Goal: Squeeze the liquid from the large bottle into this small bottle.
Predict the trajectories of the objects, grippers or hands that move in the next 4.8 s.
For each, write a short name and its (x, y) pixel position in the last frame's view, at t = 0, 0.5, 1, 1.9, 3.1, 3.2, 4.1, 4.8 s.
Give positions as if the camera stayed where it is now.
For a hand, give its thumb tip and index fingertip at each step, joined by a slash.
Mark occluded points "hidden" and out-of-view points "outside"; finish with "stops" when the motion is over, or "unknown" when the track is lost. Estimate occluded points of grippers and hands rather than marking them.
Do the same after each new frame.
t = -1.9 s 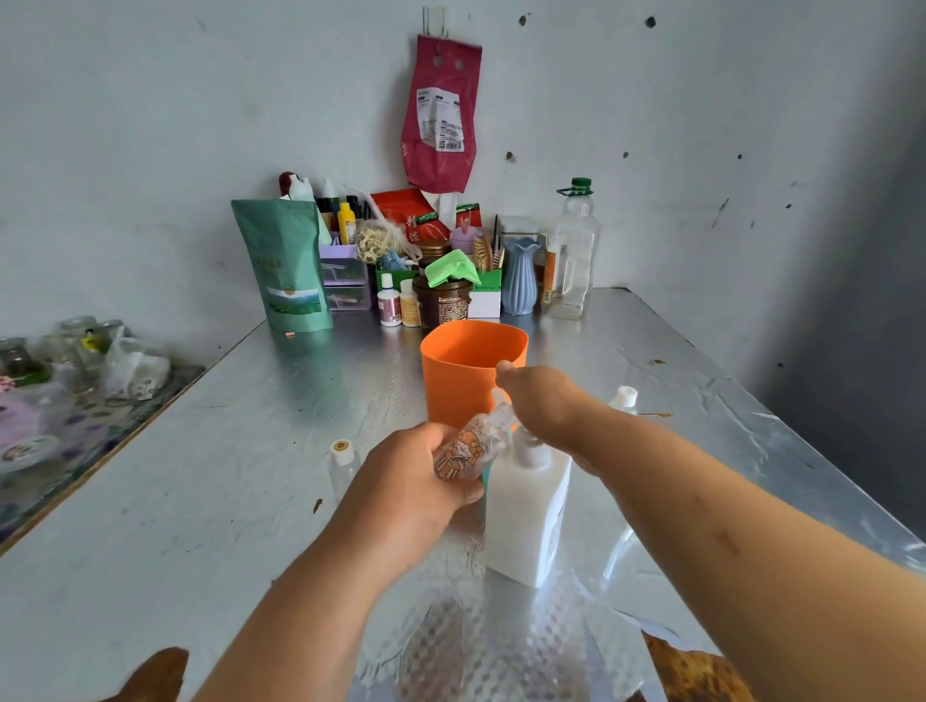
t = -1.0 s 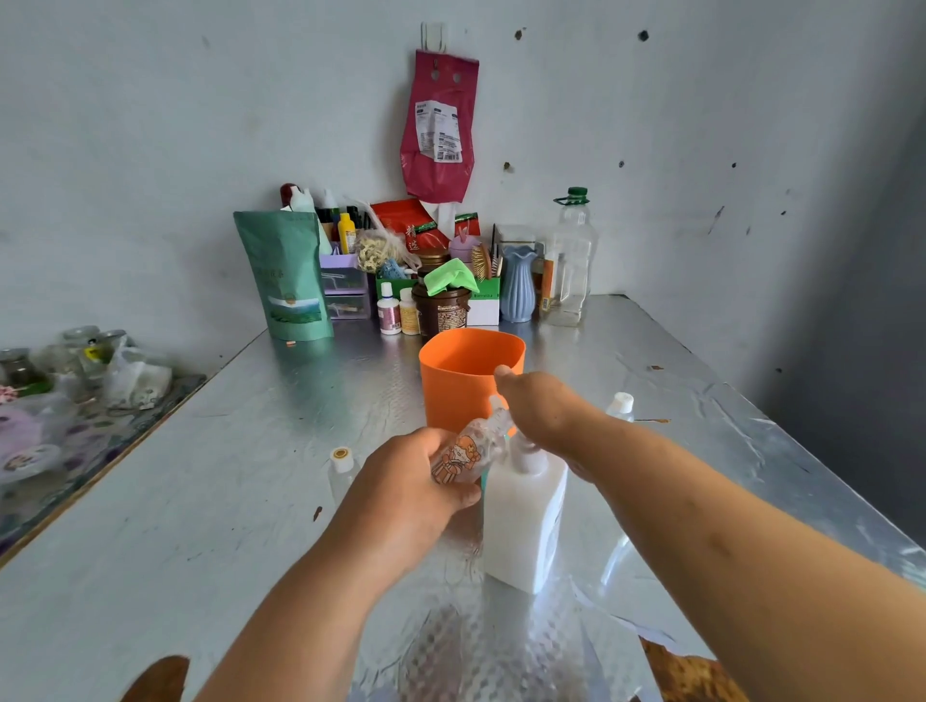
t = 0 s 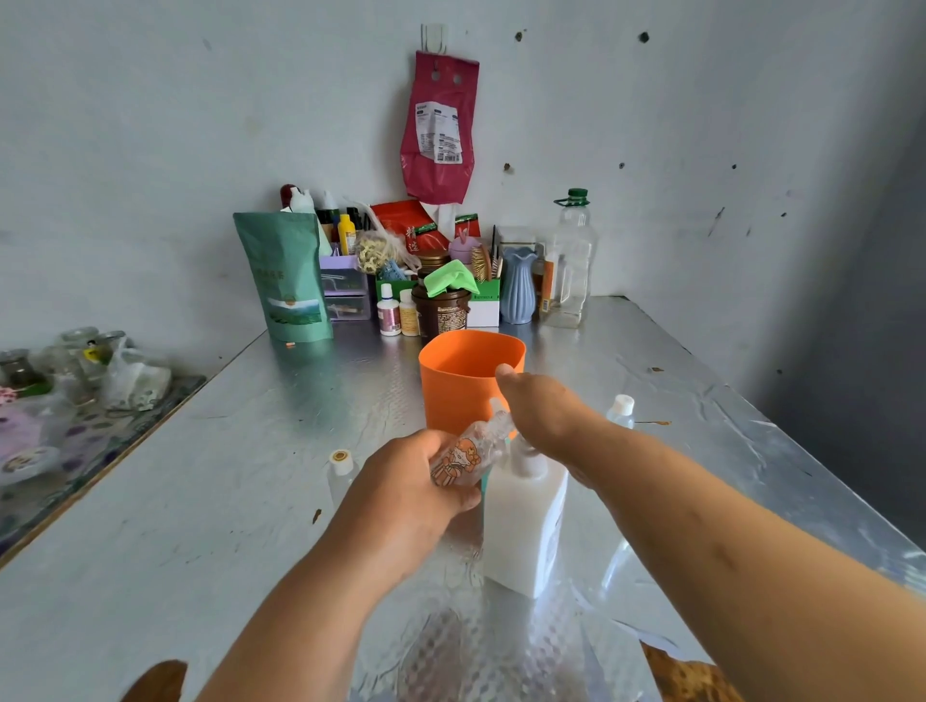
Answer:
right hand: (510, 381)/(506, 394) (511, 373)/(508, 386) (515, 387)/(507, 395) (511, 385)/(506, 389) (523, 393)/(513, 404) (528, 397)/(510, 412) (521, 397)/(511, 409) (517, 377)/(513, 379)

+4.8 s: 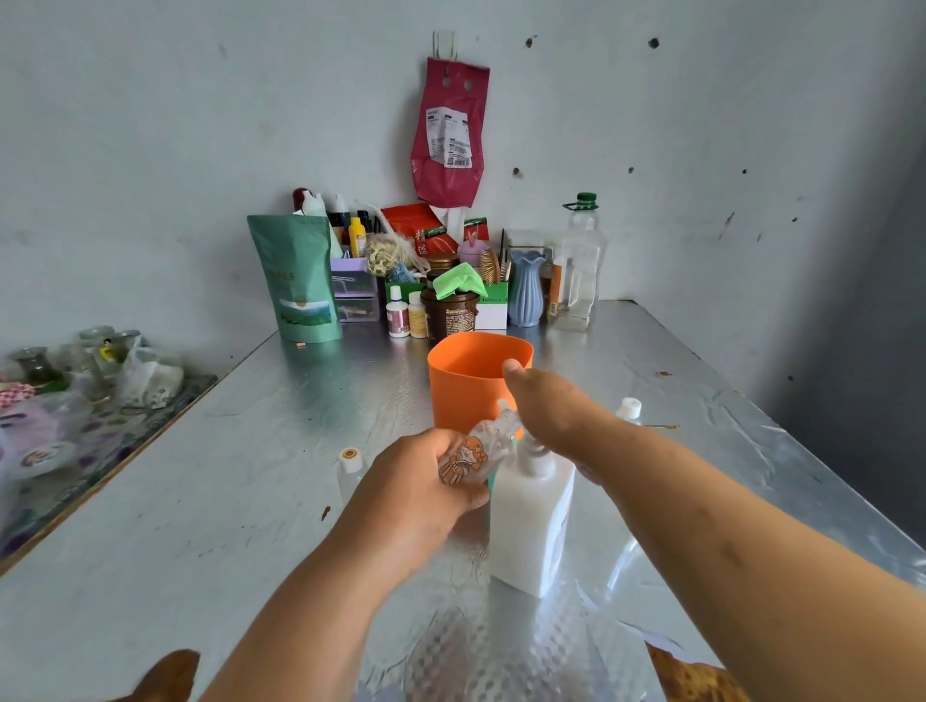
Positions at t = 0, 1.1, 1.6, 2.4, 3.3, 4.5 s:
right hand: (525, 378)/(521, 380) (522, 395)/(516, 397) (522, 401)/(516, 407) (536, 399)/(521, 409) (534, 393)/(513, 410) (520, 393)/(512, 397)

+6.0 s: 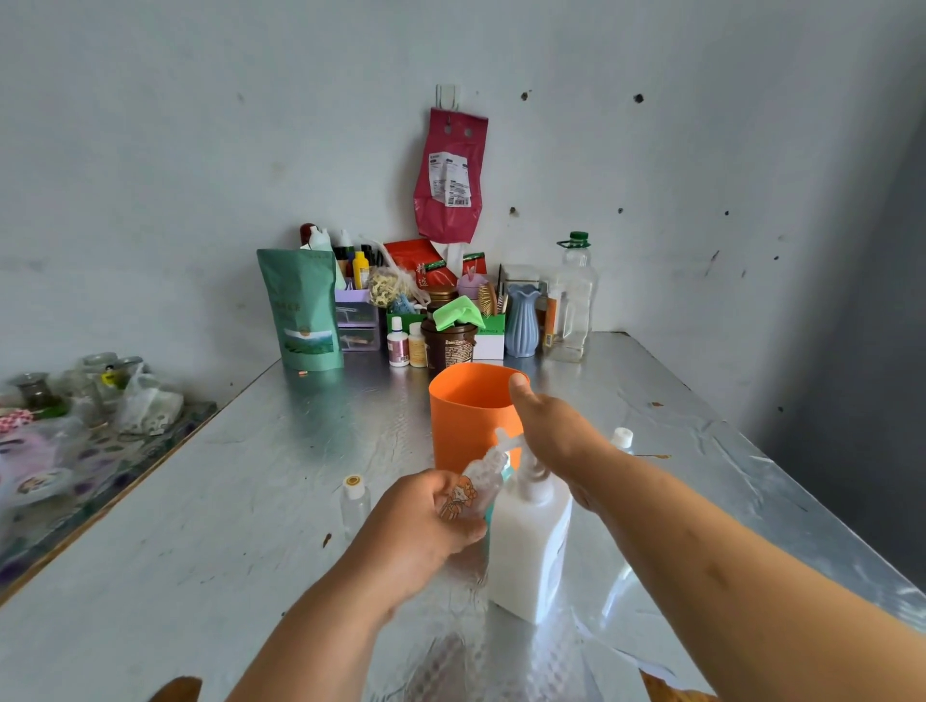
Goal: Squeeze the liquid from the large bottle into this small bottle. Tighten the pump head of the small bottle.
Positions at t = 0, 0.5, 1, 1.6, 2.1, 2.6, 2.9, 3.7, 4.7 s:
small clear bottle with orange print: (473, 489) (477, 490) (475, 497) (473, 502) (462, 538) (454, 579) (448, 588) (435, 560) (391, 578)
white pump head of the clear bottle: (619, 585) (619, 585) (619, 585) (619, 585) (619, 585) (627, 583) (626, 522) (479, 457) (368, 523)
left hand: (485, 520)/(480, 507) (497, 532)/(485, 507) (494, 539)/(474, 519) (482, 544)/(473, 533) (481, 571)/(466, 526) (476, 618)/(466, 576) (470, 625)/(459, 582) (454, 597)/(437, 536) (411, 591)/(405, 555)
right hand: (518, 378)/(518, 410) (519, 364)/(513, 400) (528, 359)/(515, 396) (551, 355)/(514, 398) (633, 485)/(615, 508) (611, 521)/(651, 562) (630, 520)/(633, 543) (506, 428)/(506, 443) (379, 548)/(388, 531)

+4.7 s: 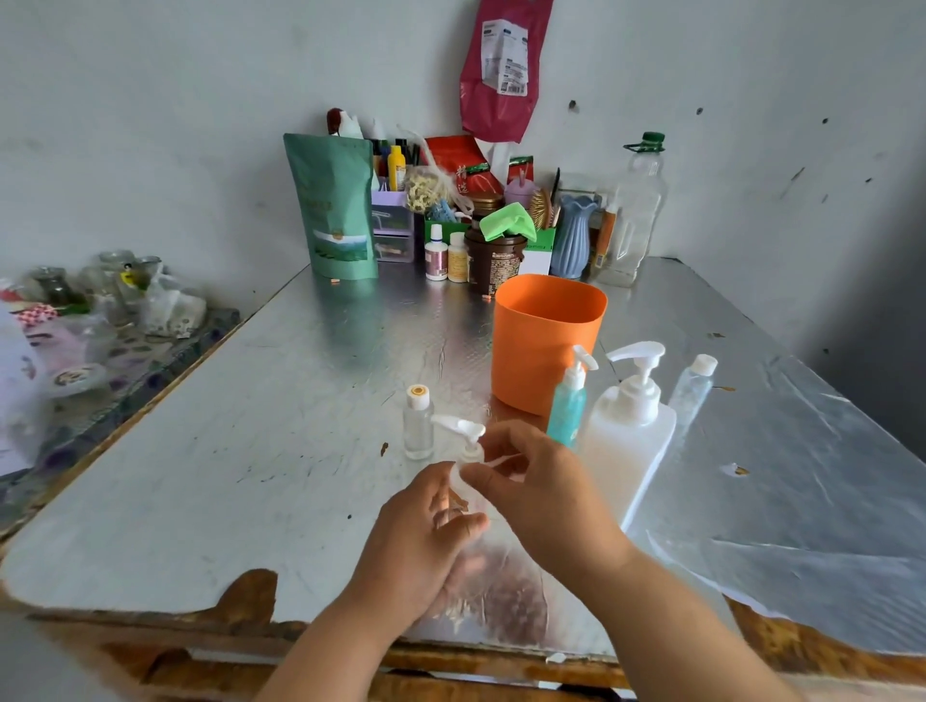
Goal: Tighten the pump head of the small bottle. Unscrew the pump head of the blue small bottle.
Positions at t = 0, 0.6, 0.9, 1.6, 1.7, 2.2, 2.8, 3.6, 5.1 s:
small clear bottle with orange print: (464, 492) (463, 499) (463, 498) (460, 503) (460, 502) (459, 502) (445, 492) (461, 476) (391, 449)
white pump head of the clear bottle: (464, 436) (479, 440) (473, 446) (476, 436) (479, 441) (475, 447) (450, 445) (463, 431) (383, 398)
large white pump bottle: (627, 449) (627, 449) (627, 449) (627, 449) (627, 449) (627, 449) (627, 449) (627, 449) (655, 437)
left hand: (487, 507)/(479, 471) (491, 512)/(479, 473) (491, 511)/(479, 473) (493, 510)/(484, 480) (492, 512)/(482, 480) (492, 513)/(480, 470) (477, 499)/(465, 468) (487, 488)/(474, 458) (594, 398)/(563, 396)
right hand: (461, 463)/(470, 445) (457, 458)/(473, 437) (452, 465)/(461, 438) (446, 461)/(470, 443) (449, 462)/(467, 449) (451, 462)/(461, 451) (465, 470)/(484, 463) (470, 466)/(485, 430) (616, 474)/(691, 407)

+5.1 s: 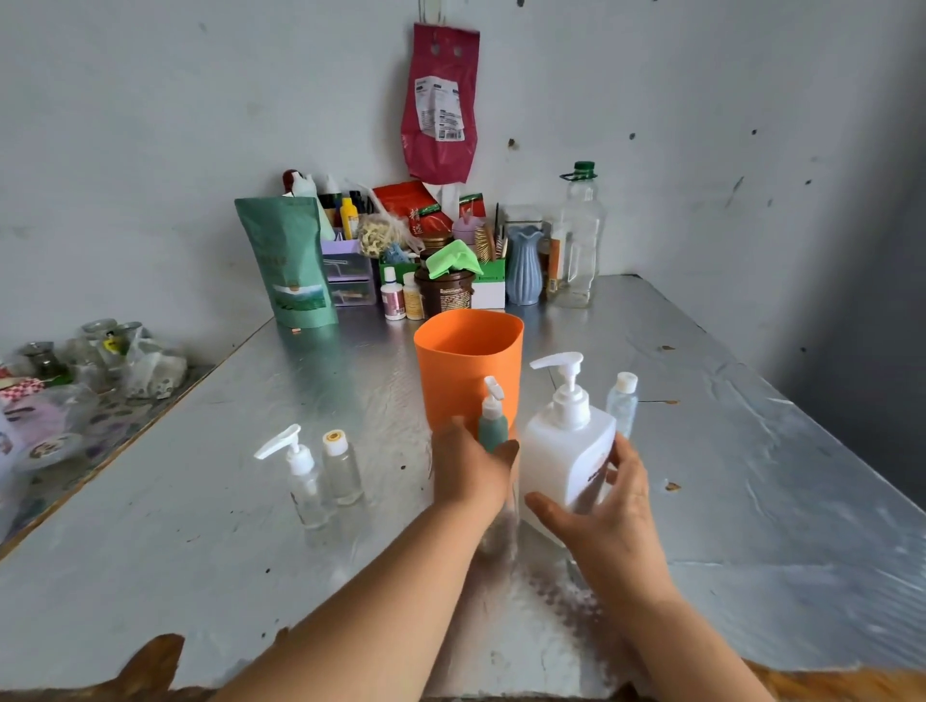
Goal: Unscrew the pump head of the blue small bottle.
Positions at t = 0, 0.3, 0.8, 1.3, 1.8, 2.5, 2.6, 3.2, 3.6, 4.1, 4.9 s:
small blue bottle: (492, 437) (488, 440) (475, 516) (465, 534) (413, 518) (419, 511) stops
white pump head of the blue bottle: (493, 397) (488, 401) (474, 467) (472, 475) (412, 455) (417, 447) (415, 446) (419, 412) (415, 415) (427, 418) (442, 431)
left hand: (513, 426)/(486, 427) (510, 432)/(491, 436) (504, 520)/(491, 483) (489, 532)/(492, 506) (434, 512)/(431, 483) (438, 509)/(433, 493) (439, 510)/(432, 493) (437, 511)/(431, 490) (437, 510)/(434, 495) (438, 509)/(431, 491) (441, 509)/(429, 486)
right hand: (527, 502)/(601, 427) (534, 507)/(593, 428) (466, 513)/(491, 486) (454, 496)/(468, 441) (395, 490)/(430, 430) (416, 468)/(405, 442) (418, 469)/(403, 446) (423, 424)/(411, 412) (418, 423)/(410, 416) (424, 432)/(428, 418) (440, 438)/(446, 426)

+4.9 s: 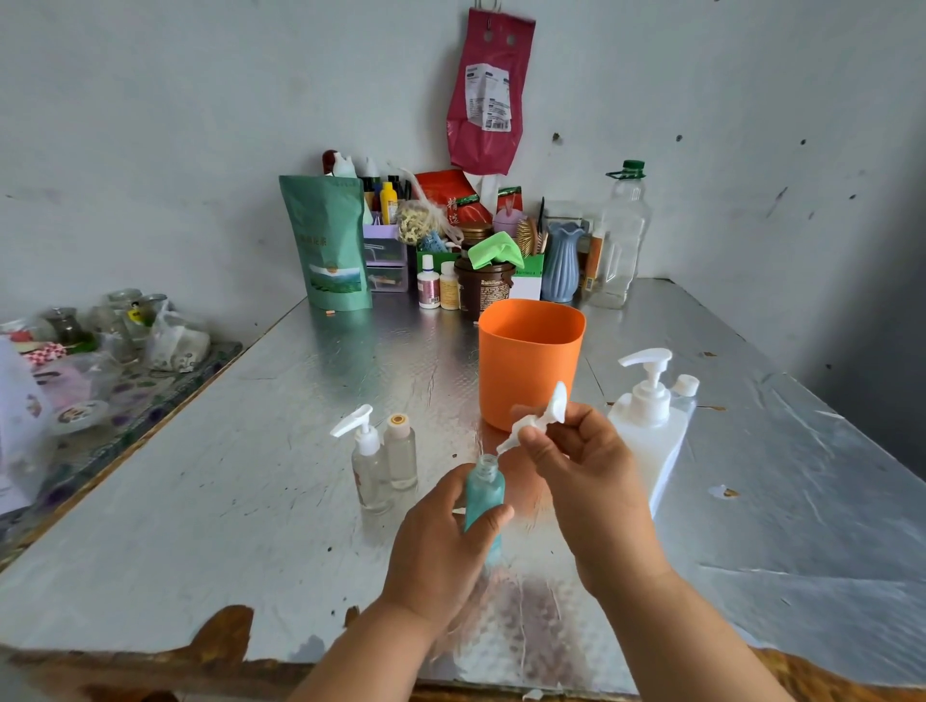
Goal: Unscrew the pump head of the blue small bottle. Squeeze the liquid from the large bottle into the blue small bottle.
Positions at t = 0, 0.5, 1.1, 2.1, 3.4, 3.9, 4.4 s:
large white pump bottle: (648, 446) (648, 446) (648, 446) (641, 464) (592, 490) stops
small blue bottle: (485, 496) (492, 501) (521, 502) (528, 505) (545, 430) stops
white pump head of the blue bottle: (538, 420) (550, 453) (737, 467) hidden hidden (694, 509) (694, 509)
left hand: (511, 499)/(496, 475) (520, 507)/(503, 470) (552, 516)/(523, 471) (574, 514)/(533, 472) (572, 445)/(556, 412) (574, 436)/(557, 401) (567, 442)/(548, 407)
right hand: (523, 427)/(528, 416) (537, 456)/(548, 439) (731, 472)/(742, 466) (608, 463)/(654, 415) (579, 358)/(561, 355) (582, 367)/(568, 365) (581, 364)/(565, 363)

